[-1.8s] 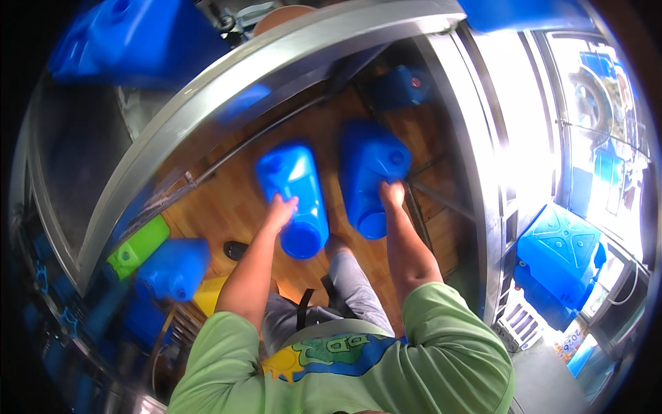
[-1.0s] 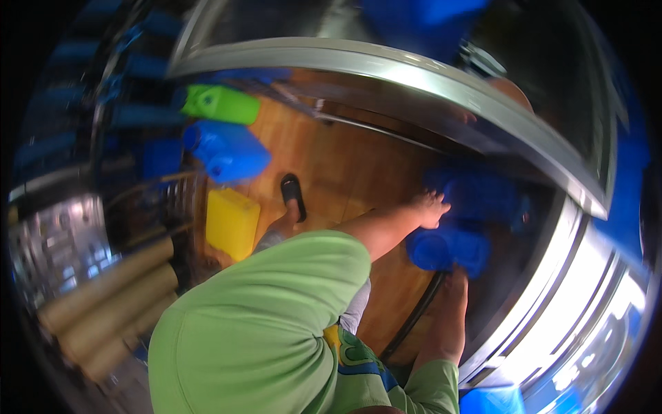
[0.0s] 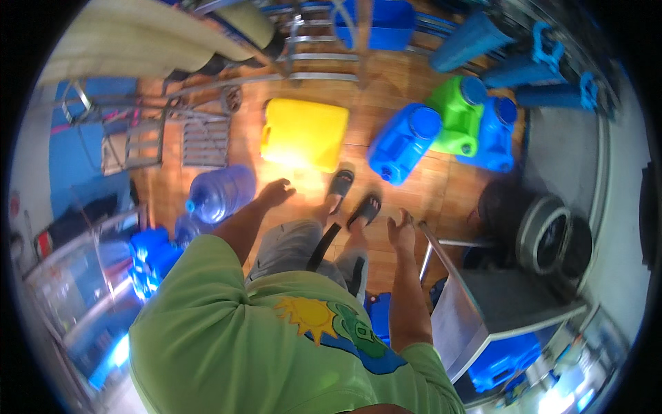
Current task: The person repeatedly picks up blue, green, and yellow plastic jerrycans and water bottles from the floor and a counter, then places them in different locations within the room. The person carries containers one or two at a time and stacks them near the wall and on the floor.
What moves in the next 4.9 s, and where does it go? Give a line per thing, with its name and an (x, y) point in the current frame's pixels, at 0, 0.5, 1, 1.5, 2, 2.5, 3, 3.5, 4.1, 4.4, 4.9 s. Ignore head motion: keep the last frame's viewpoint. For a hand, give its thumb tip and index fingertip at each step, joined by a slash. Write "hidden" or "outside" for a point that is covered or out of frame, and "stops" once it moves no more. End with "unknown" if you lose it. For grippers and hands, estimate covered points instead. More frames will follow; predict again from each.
yellow jerrycan: (304, 136) (304, 136) (304, 136) (322, 140) (322, 137) (366, 124) (340, 126) stops
round water bottle with light blue cap: (220, 193) (220, 193) (212, 191) (210, 188) (215, 189) (214, 192) (199, 201) (198, 200) (222, 148) stops
round translucent water bottle: (191, 229) (191, 229) (191, 229) (191, 229) (191, 229) (191, 229) (191, 229) (190, 228) (185, 198) stops
left hand: (295, 191)/(287, 183) (216, 214)/(199, 212) (201, 205)/(194, 198) (200, 205)/(193, 198) (200, 206)/(192, 197) (201, 209)/(192, 199) (177, 240)/(164, 242) (182, 233)/(177, 232) (171, 202)/(162, 198) (202, 266)/(200, 265) (184, 309)/(186, 309)
right hand: (391, 218)/(404, 208) (403, 151)/(420, 146) (304, 136)/(306, 127) (277, 158)/(292, 161) (317, 159)/(330, 153) (380, 122)/(399, 116) (280, 222)/(285, 208) (201, 210)/(194, 199) (227, 139)/(236, 128) (215, 142)/(220, 123) (200, 238)/(205, 227)

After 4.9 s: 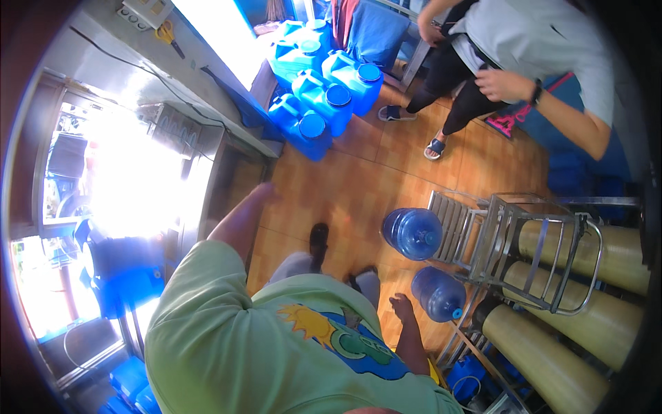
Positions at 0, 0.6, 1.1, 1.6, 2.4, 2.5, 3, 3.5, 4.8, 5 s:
blue jerrycan: (300, 126) (300, 126) (302, 134) (308, 115) (363, 130) (364, 140) (351, 197) (331, 268) (403, 402) (386, 378)
blue jerrycan: (323, 100) (323, 100) (324, 108) (367, 132) (361, 192) (357, 195) (321, 271) (265, 342) outside outside
blue jerrycan: (353, 81) (353, 81) (353, 81) (353, 81) (353, 81) (356, 85) (331, 114) (329, 132) (370, 272) (358, 278)
left hand: (281, 199)/(275, 188) (300, 113)/(286, 117) (293, 113)/(293, 119) (330, 88)/(330, 96) (362, 34)/(367, 27) (355, 51)/(365, 45) (328, 98)/(335, 99) (322, 122)/(332, 118) (363, 311)/(366, 300) (364, 313)/(364, 302)
right hand: (389, 300)/(394, 296) (379, 168)/(384, 166) (314, 93)/(320, 87) (358, 109)/(371, 101) (384, 146)/(393, 154) (381, 156)/(395, 162) (338, 230)/(343, 238) (287, 310)/(285, 314) outside (360, 413)/(358, 412)

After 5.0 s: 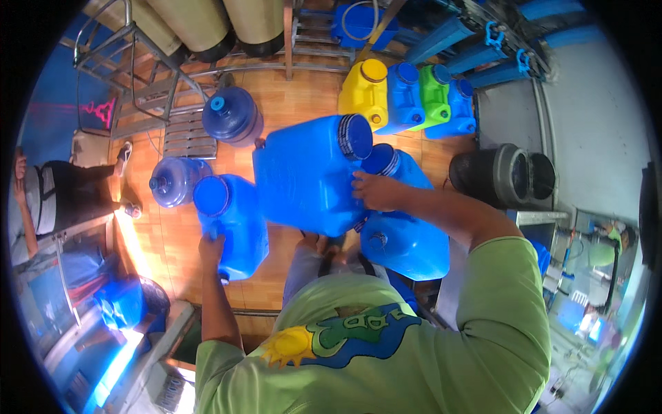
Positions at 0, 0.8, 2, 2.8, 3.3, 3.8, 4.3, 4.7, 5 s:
blue jerrycan: (310, 176) (341, 161) (341, 161) (386, 164) (388, 164) (443, 156) (450, 161) (450, 161) hidden
blue jerrycan: (403, 219) (387, 168) (446, 175) (457, 170) (457, 170) (457, 170) (457, 170) (457, 170) hidden
blue jerrycan: (232, 225) (286, 171) (300, 177) (323, 169) (324, 167) (395, 165) (409, 168) stops
left hand: (221, 238)/(216, 239) (297, 173)/(287, 169) (305, 183)/(299, 181) (332, 170)/(323, 168) (334, 171)/(328, 168) (410, 167)/(402, 162) (381, 189)/(369, 185) (306, 271)/(298, 276) (299, 292)/(294, 293)
right hand: (371, 204)/(371, 205) (398, 180)/(396, 178) (454, 184)/(458, 185) (412, 173)/(416, 177) (415, 183)/(416, 185) (444, 181)/(452, 177) (414, 203)/(422, 191) (405, 220)/(400, 210) (376, 158)/(374, 152)

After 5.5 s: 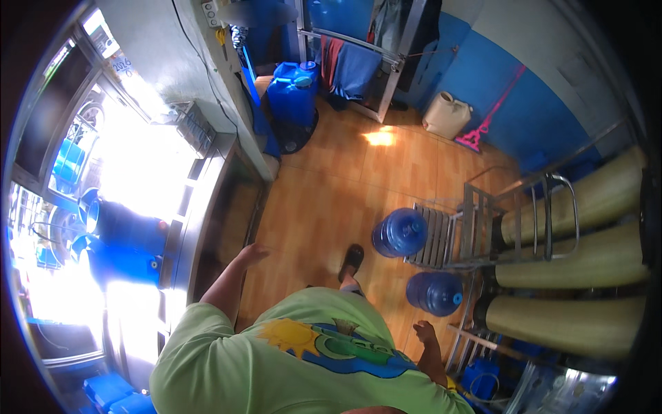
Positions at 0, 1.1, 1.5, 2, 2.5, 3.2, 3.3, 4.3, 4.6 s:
blue jerrycan: (293, 95) (293, 95) (293, 95) (293, 95) (293, 95) (336, 147) (337, 149) (352, 169) (349, 167)
blue jerrycan with grey-blue cap: hidden (285, 138) (285, 138) (285, 138) (285, 138) (285, 138) (288, 139) (340, 135) (342, 140)
left hand: (268, 254)/(262, 251) (263, 141)/(260, 147) (300, 156)/(295, 166) (334, 174)/(332, 185) (364, 140)/(362, 149) (330, 147)/(333, 146) (332, 149)/(336, 148) (358, 143)/(356, 153) (356, 145)/(352, 156)
right hand: (412, 325)/(417, 323) (410, 172)/(412, 178) (387, 82)/(388, 82) (356, 82)/(353, 83) (319, 99)/(313, 103) (292, 126)/(288, 129) (287, 126)/(283, 129) (353, 122)/(351, 135) (336, 105)/(335, 111)

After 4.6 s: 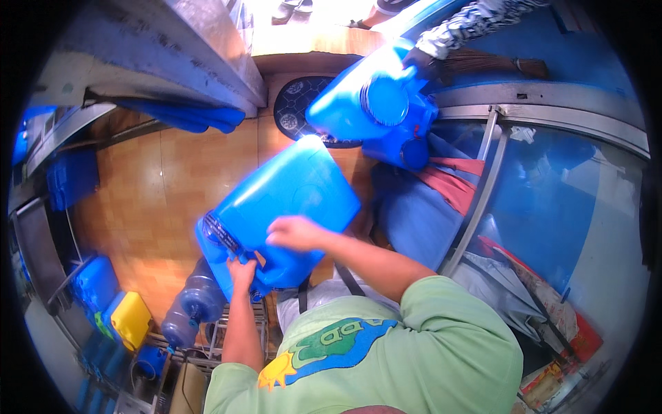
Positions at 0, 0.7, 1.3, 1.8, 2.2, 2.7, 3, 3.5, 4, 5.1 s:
blue jerrycan: (214, 259) (217, 236) (238, 239) (299, 255) (307, 248) (212, 279) (214, 307) (214, 371) (160, 385) (149, 352)
blue jerrycan with grey-blue cap: (284, 215) (260, 229) (251, 228) (244, 231) (236, 236) (249, 209) (238, 217) (160, 288) (97, 320) (118, 346)
blue jerrycan: (362, 95) (360, 101) (385, 118) (429, 108) (388, 99) (366, 89) (338, 108) (278, 160) (217, 198) (73, 257)
blue jerrycan with red tie: (403, 137) (403, 137) hidden hidden hidden (387, 164) (380, 173) hidden hidden (60, 206)
left hand: (253, 257)/(243, 249) (239, 269)/(227, 266) (221, 270)/(216, 264) (216, 278)/(212, 274) (212, 270)/(203, 267) (223, 265)/(211, 259) (222, 285)/(216, 278) (179, 357)/(181, 349) (126, 375)/(128, 366) (130, 371)/(136, 367)
right hand: (277, 240)/(277, 233) (362, 99)/(374, 98) (429, 127)/(423, 122) (444, 140)/(446, 130) (441, 130)/(442, 126) (413, 116)/(405, 118) (392, 130)/(385, 133) (354, 170)/(349, 173) (252, 183)/(257, 185) (60, 238)/(64, 229)

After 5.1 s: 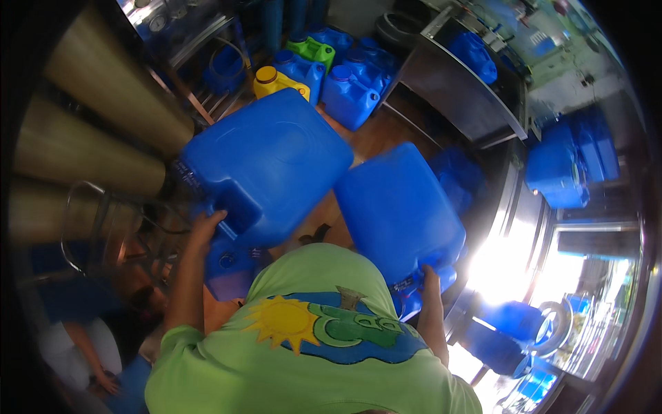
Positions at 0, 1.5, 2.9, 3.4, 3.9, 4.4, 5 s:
blue jerrycan: (232, 269) (390, 301) (284, 269) (279, 243) (319, 236) (298, 237) (304, 202)
blue jerrycan with grey-blue cap: (267, 168) (299, 290) (288, 204) (272, 187) (286, 190) (282, 188) (303, 167)
blue jerrycan: (400, 219) (312, 164) (328, 131) (326, 119) stops
blue jerrycan with red tie: (434, 285) (245, 114) (263, 145) (263, 145) (251, 125) (249, 120) (249, 118)
left hand: (223, 212)/(221, 211) (349, 308)/(350, 309) (295, 220)/(290, 232) (285, 204)/(282, 220) (299, 212)/(302, 224) (302, 203)/(298, 219) (313, 200)/(299, 209)
right hand: (423, 266)/(422, 267) (296, 111)/(282, 110) (337, 128)/(335, 128) (317, 131)/(313, 132) (279, 128)/(265, 124) (266, 132)/(257, 117) (309, 177)/(308, 167)

